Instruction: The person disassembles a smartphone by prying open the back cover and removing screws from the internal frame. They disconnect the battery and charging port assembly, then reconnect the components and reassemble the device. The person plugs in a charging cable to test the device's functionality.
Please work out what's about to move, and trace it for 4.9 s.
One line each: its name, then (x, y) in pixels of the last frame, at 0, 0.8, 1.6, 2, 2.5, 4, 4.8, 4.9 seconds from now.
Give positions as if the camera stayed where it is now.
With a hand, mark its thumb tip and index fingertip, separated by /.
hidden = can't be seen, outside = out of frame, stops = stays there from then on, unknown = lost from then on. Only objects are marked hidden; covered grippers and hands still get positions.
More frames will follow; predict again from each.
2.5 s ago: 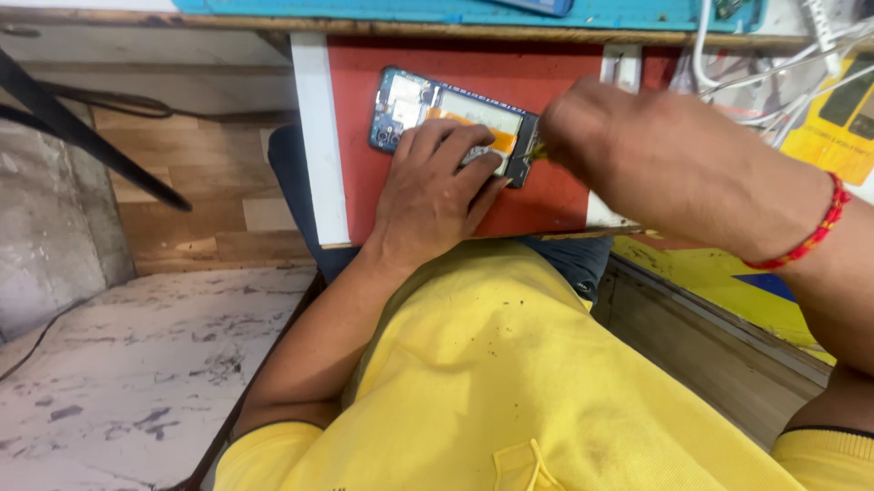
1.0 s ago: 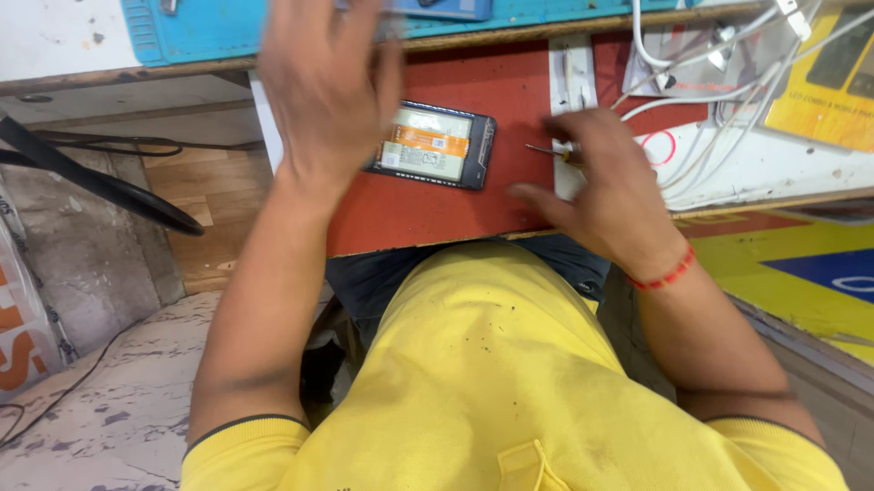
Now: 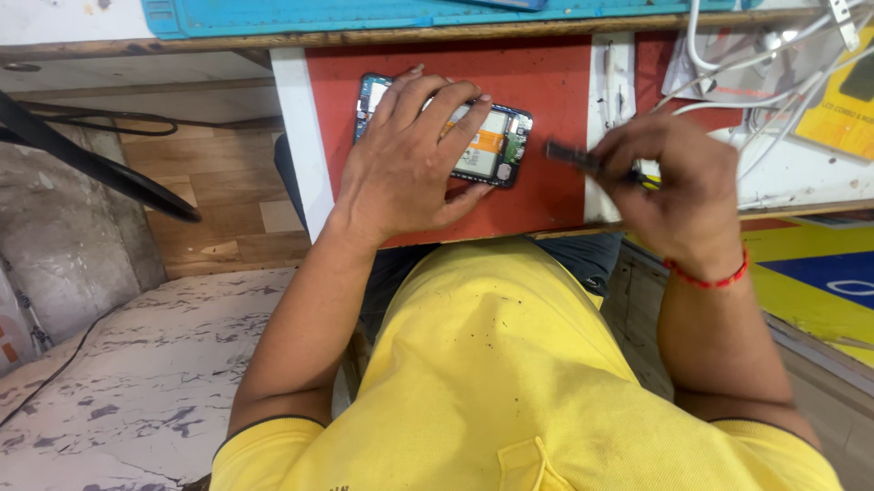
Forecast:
opened smartphone with exposed battery: (442, 131) (446, 119) (466, 136) (441, 124) (395, 131) (439, 172) (425, 163) (427, 160)
orange ribbon cable: (478, 139) (478, 139) (498, 140) (473, 137) (414, 144) (439, 173) (432, 163) (436, 164)
left hand: (482, 186)/(483, 101) (497, 195)/(516, 152) (512, 189)/(506, 79) (461, 229)/(433, 186) (458, 203)/(437, 158) (451, 203)/(462, 188) (455, 203)/(463, 180) (460, 204)/(460, 171)

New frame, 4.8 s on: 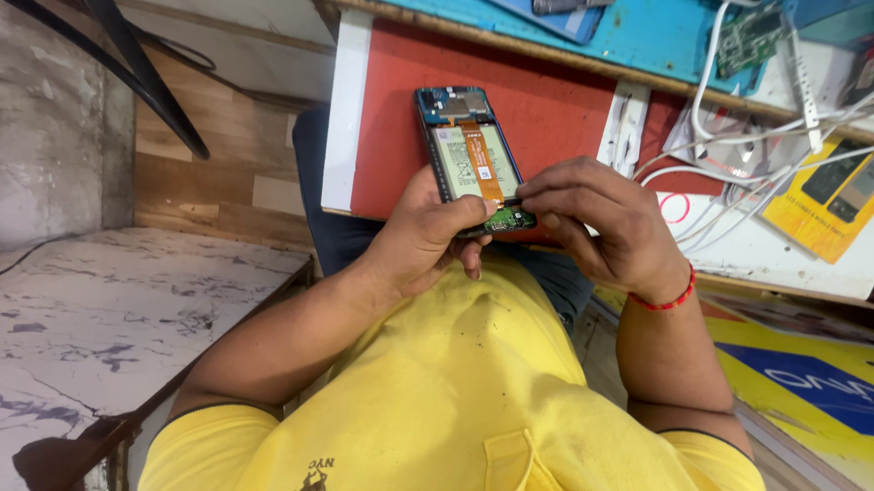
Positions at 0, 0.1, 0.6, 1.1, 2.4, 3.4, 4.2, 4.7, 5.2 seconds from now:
orange ribbon cable: (481, 161) (482, 164) (481, 165) (487, 186) (480, 167) (484, 167) (479, 163) (480, 163) (482, 170)
left hand: (488, 203)/(497, 186) (490, 206)/(494, 178) (486, 217)/(487, 178) (490, 226)/(488, 188) (485, 222)/(484, 184) (487, 219)/(489, 184) (483, 214)/(486, 176) (481, 214)/(483, 177) (485, 223)/(488, 186)
right hand: (541, 219)/(532, 204) (538, 215)/(527, 199) (522, 225)/(514, 206) (480, 153)/(484, 134) (506, 173)/(497, 150) (522, 222)/(511, 199) (511, 231)/(511, 209) (518, 226)/(504, 211) (509, 241)/(523, 201)

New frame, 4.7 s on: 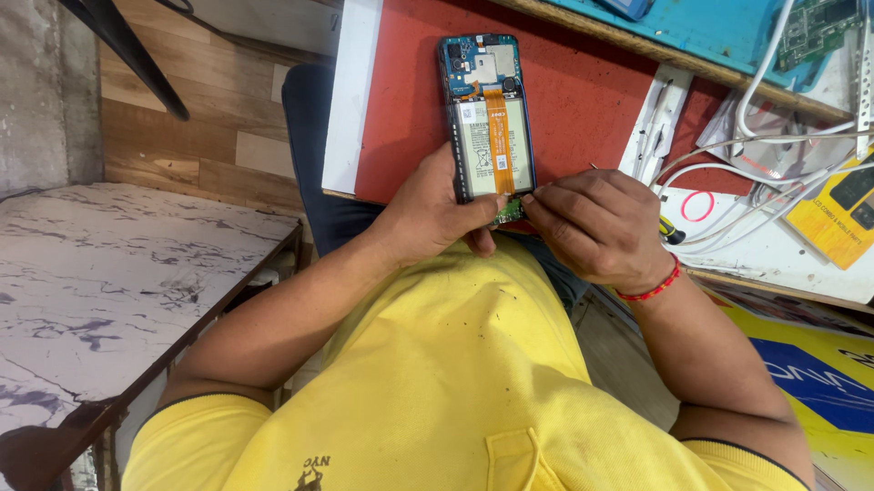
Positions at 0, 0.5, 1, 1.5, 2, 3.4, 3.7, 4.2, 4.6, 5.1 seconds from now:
opened smartphone with exposed battery: (488, 131) (491, 137) (532, 184) (526, 187) (529, 196) (507, 184) (515, 191) (509, 186) (524, 196) (520, 214)
orange ribbon cable: (500, 142) (502, 149) (530, 210) (524, 203) (526, 211) (514, 202) (520, 211) (528, 278) (529, 218) (520, 240)
left hand: (499, 200)/(502, 157) (504, 210)/(507, 167) (522, 250)/(521, 205) (518, 226)/(513, 197) (517, 238)/(514, 201) (507, 214)/(514, 171) (490, 217)/(507, 182) (489, 213)/(506, 173) (497, 224)/(514, 187) (518, 223)/(526, 197)
right hand: (539, 214)/(527, 198) (529, 231)/(551, 190) (548, 178)/(575, 122) (554, 188)/(562, 175) (564, 204)/(563, 189) (504, 247)/(562, 160) (510, 238)/(547, 167) (525, 267)/(534, 266) (530, 218)/(583, 167) (524, 231)/(580, 163)

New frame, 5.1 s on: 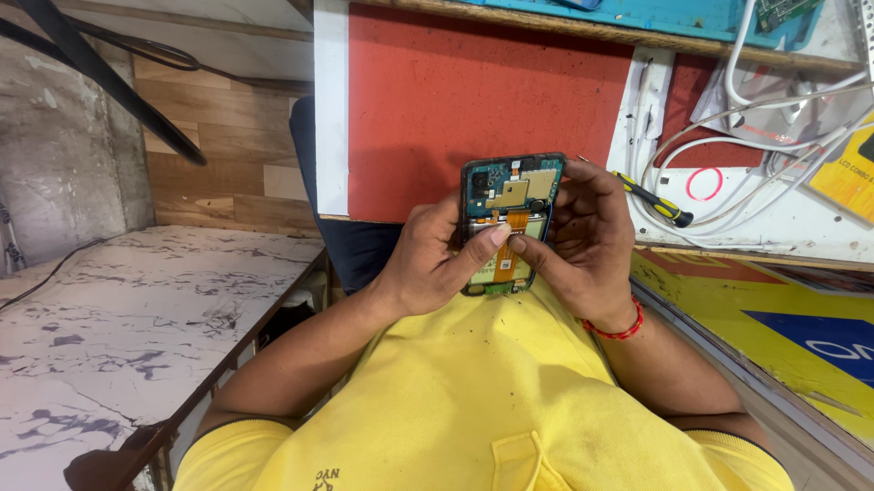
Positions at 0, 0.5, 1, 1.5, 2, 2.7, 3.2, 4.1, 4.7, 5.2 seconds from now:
opened smartphone with exposed battery: (507, 222) (512, 233) (517, 238) (514, 236) (520, 228) (519, 234) (503, 221) (512, 223) (467, 144) (514, 256)
orange ribbon cable: (509, 248) (513, 255) (516, 259) (514, 255) (520, 244) (523, 250) (508, 241) (507, 250) (481, 149) (515, 259)
left hand: (500, 233)/(511, 205) (510, 244)/(518, 214) (514, 247)/(517, 222) (509, 241)/(495, 214) (517, 251)/(499, 205) (514, 251)/(500, 204) (480, 220)/(488, 207) (492, 229)/(491, 212) (402, 192)/(414, 137) (484, 226)/(512, 214)
right hand: (516, 238)/(562, 164) (539, 235)/(560, 180) (538, 233)/(569, 190) (538, 238)/(567, 187) (537, 226)/(562, 175) (537, 219)/(558, 154) (529, 210)/(546, 135) (508, 214)/(544, 146) (536, 194)/(571, 132) (561, 211)/(559, 193)

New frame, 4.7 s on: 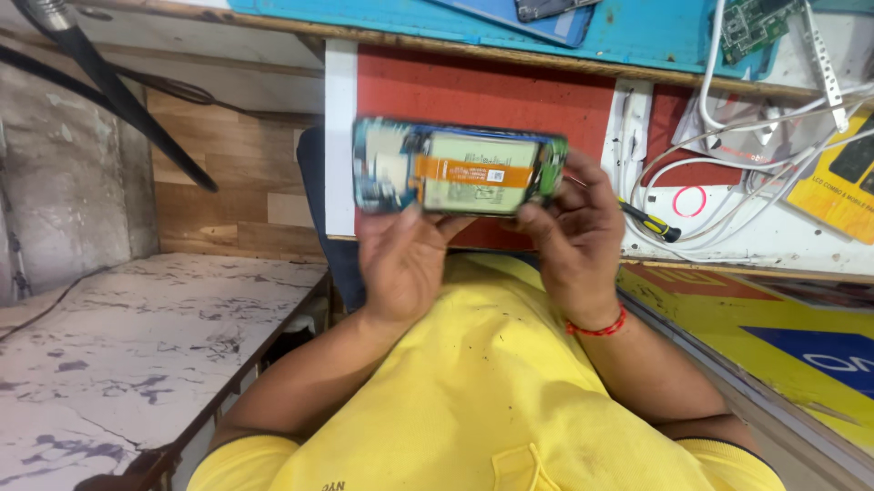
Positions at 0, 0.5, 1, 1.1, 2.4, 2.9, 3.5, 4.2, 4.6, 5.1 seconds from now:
opened smartphone with exposed battery: (459, 169) (508, 272) (509, 268) (508, 267) (512, 262) (510, 263) (509, 264) (518, 251) (524, 261) (523, 276)
orange ribbon cable: (472, 173) (510, 275) (509, 272) (509, 270) (513, 262) (512, 264) (512, 264) (518, 252) (524, 264) (522, 281)
left hand: (399, 217)/(409, 165) (478, 245)/(505, 233) (475, 231)/(509, 225) (475, 232)/(510, 228) (477, 217)/(507, 221) (475, 219)/(505, 225) (493, 227)/(499, 234) (493, 211)/(507, 213) (502, 207)/(505, 220) (504, 226)/(512, 245)
right hand: (528, 212)/(557, 154) (550, 228)/(547, 211) (524, 236)/(545, 220) (525, 235)/(545, 224) (535, 216)/(539, 208) (535, 217)/(537, 211) (531, 217)/(544, 204) (536, 213)/(542, 189) (548, 211)/(550, 188) (520, 239)/(537, 210)

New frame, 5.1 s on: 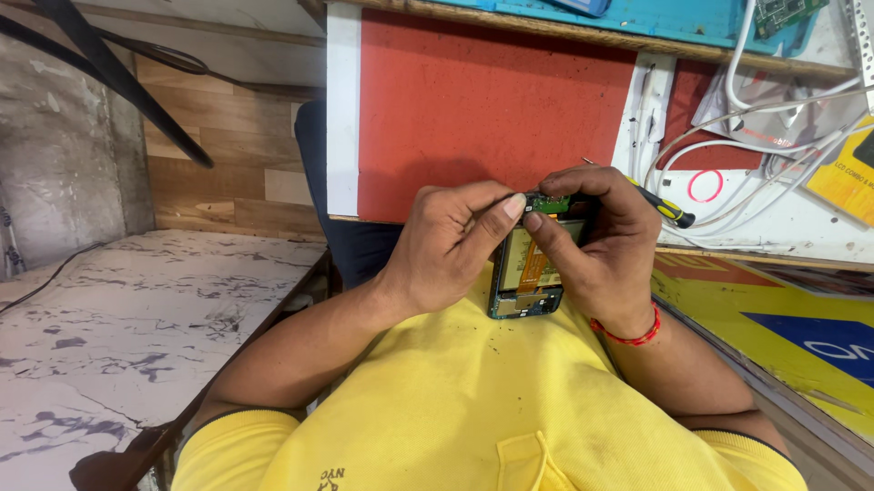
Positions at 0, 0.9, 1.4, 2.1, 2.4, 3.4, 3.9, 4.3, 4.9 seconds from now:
opened smartphone with exposed battery: (534, 256) (534, 258) (536, 263) (535, 256) (540, 186) (413, 103) (401, 97) (414, 89) (477, 79)
orange ribbon cable: (533, 262) (533, 265) (535, 267) (532, 260) (551, 186) (423, 118) (413, 107) (424, 102) (478, 88)
white charging cable: (683, 135) (683, 135) (683, 135) (683, 135) (683, 135) (683, 135) (729, 98) (649, 159) (563, 165)
left hand: (518, 203)/(523, 225) (520, 208)/(529, 228) (521, 208)/(530, 225) (521, 236)/(519, 222) (507, 241)/(513, 211) (475, 165)/(458, 137) (468, 148)/(450, 122) (481, 148)/(466, 128) (519, 133)/(517, 113)
right hand: (531, 218)/(551, 189) (532, 220)/(558, 190) (537, 227)/(557, 193) (539, 213)/(556, 191) (610, 140)/(627, 117) (711, 174)/(728, 165) (629, 106)/(654, 101) (657, 163)/(652, 156) (568, 176)/(592, 164)

